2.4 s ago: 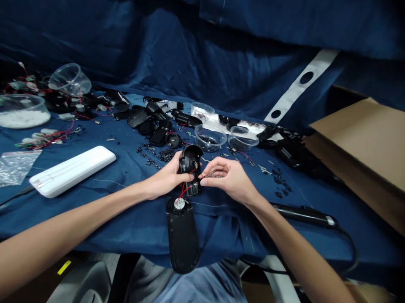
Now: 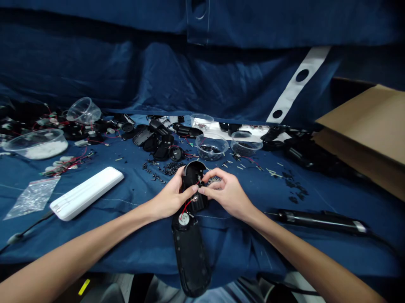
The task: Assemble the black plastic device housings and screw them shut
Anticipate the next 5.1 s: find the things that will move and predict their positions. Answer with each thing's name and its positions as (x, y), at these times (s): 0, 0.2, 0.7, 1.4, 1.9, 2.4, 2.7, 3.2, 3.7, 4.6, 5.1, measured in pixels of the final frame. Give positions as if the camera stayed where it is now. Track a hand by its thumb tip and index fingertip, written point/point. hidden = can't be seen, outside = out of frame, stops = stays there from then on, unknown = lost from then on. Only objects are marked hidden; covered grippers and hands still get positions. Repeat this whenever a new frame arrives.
right hand: (197, 190)/(204, 182) (199, 191)/(205, 183) (201, 188)/(200, 183) (205, 188)/(202, 190) (202, 192)/(199, 189) (206, 188)/(205, 189) (206, 188)/(204, 190) (206, 190)/(204, 191) (205, 191)/(203, 191) (203, 187)/(203, 186) (200, 191)/(198, 179)

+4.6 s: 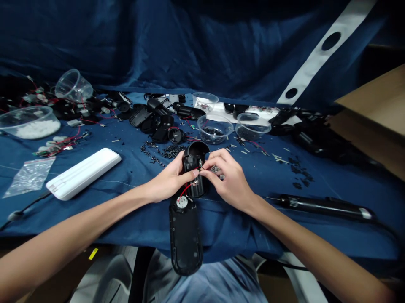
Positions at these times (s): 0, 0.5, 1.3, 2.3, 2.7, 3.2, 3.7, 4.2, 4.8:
black housing shell with round head: (196, 167) (195, 167) (195, 168) (193, 159) (199, 161) (202, 163) (201, 163) (202, 166) (201, 168)
flat black housing half with motor: (185, 235) (185, 235) (185, 235) (211, 223) (214, 220) (218, 221) (218, 219) (223, 220) (223, 221)
left hand: (204, 171)/(199, 158) (204, 171)/(200, 153) (200, 174)/(198, 147) (202, 169)/(193, 146) (202, 169)/(196, 136) (205, 177)/(199, 138) (206, 177)/(200, 139) (205, 180)/(204, 145) (202, 183)/(199, 145)
right hand: (203, 171)/(204, 170) (200, 175)/(198, 163) (200, 176)/(200, 170) (201, 177)/(199, 180) (204, 177)/(204, 185) stops

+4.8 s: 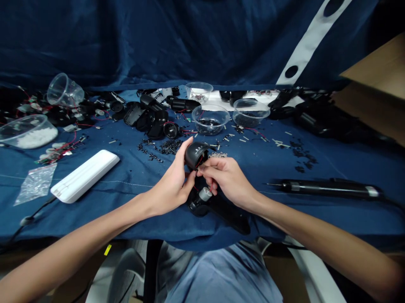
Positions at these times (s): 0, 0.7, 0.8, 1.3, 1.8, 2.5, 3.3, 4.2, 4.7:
black housing shell with round head: (197, 161) (191, 159) (191, 159) (189, 159) (184, 177) (189, 199) (239, 230) (224, 223) (237, 271)
flat black housing half with motor: (221, 210) (220, 205) (220, 205) (220, 193) (219, 171) (203, 229) (225, 253) (214, 250) (217, 299)
black corded electric screwdriver: (328, 189) (328, 189) (328, 189) (328, 189) (328, 189) (328, 189) (371, 183) hidden hidden
left hand: (199, 175)/(193, 138) (198, 169)/(192, 133) (198, 168)/(191, 136) (194, 164)/(194, 142) (197, 177)/(177, 148) (219, 203)/(193, 155) (278, 244)/(264, 213) (264, 217)/(253, 204) (278, 235)/(273, 226)
right hand: (198, 170)/(200, 177) (205, 169)/(209, 181) (204, 180)/(216, 191) (208, 179)/(214, 179) (223, 190)/(221, 178) (192, 247)/(193, 214) (360, 179)/(390, 171) outside unknown

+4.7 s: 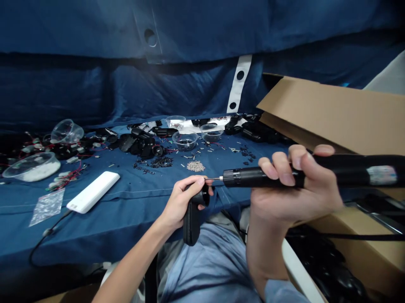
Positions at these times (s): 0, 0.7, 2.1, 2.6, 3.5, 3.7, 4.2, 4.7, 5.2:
black housing shell with round head: (197, 202) (187, 196) (189, 195) (189, 199) (196, 196) stops
flat black housing half with motor: (190, 219) (183, 211) (184, 207) (184, 211) (193, 212) (194, 214) (194, 211) (194, 212) (191, 209)
black corded electric screwdriver: (313, 172) (314, 174) (309, 175) (300, 169) (294, 139) (267, 132) (274, 129) (300, 163) (299, 167)
left hand: (206, 178)/(213, 183) (207, 186)/(209, 191) (188, 169)/(189, 173) (190, 176)/(189, 178) (214, 182)/(210, 181) (216, 184)/(212, 183) (215, 183)/(213, 181) (211, 177)/(211, 173) (205, 174)/(208, 176)
right hand: (298, 162)/(322, 157) (292, 167)/(319, 158) (326, 147)/(299, 168) (288, 153)/(277, 171) (286, 125)/(289, 132) (264, 120)/(266, 126) (273, 117)/(274, 124) (310, 144)/(302, 152) (307, 147)/(298, 156)

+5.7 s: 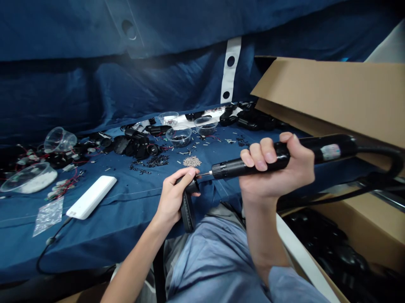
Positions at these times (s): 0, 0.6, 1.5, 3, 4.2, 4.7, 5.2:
black housing shell with round head: (189, 196) (191, 198) (188, 198) (186, 203) (193, 213) (214, 269) (176, 200)
flat black housing half with motor: (186, 209) (188, 210) (184, 209) (181, 217) (189, 225) hidden hidden
black corded electric screwdriver: (285, 157) (287, 162) (306, 170) (319, 205) (316, 205) (292, 200) (273, 196)
left hand: (197, 170)/(199, 171) (197, 170)/(199, 172) (186, 170)/(185, 177) (189, 171)/(193, 174) (204, 189)/(197, 174) (226, 293)/(220, 271) (195, 223)/(187, 186)
right hand: (290, 136)/(284, 148) (291, 141)/(285, 154) (315, 144)/(308, 161) (347, 203)/(333, 204) (381, 202)/(352, 210) unknown

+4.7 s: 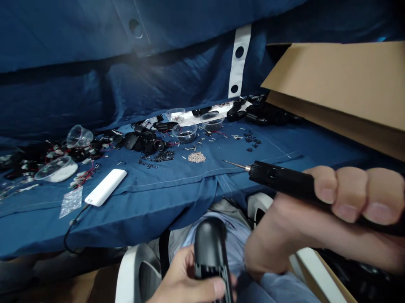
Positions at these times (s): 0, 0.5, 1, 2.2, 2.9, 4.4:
black housing shell with round head: (211, 257) (177, 192) (171, 191) (169, 195) (171, 192) (162, 191)
black corded electric screwdriver: (282, 191) (264, 187) (244, 186) (228, 190) (276, 116) (238, 164)
left hand: (221, 278)/(218, 259) (194, 213)/(189, 179) (186, 224)/(185, 182) (180, 235)/(186, 187) (183, 195)/(186, 182) (179, 190)/(177, 179)

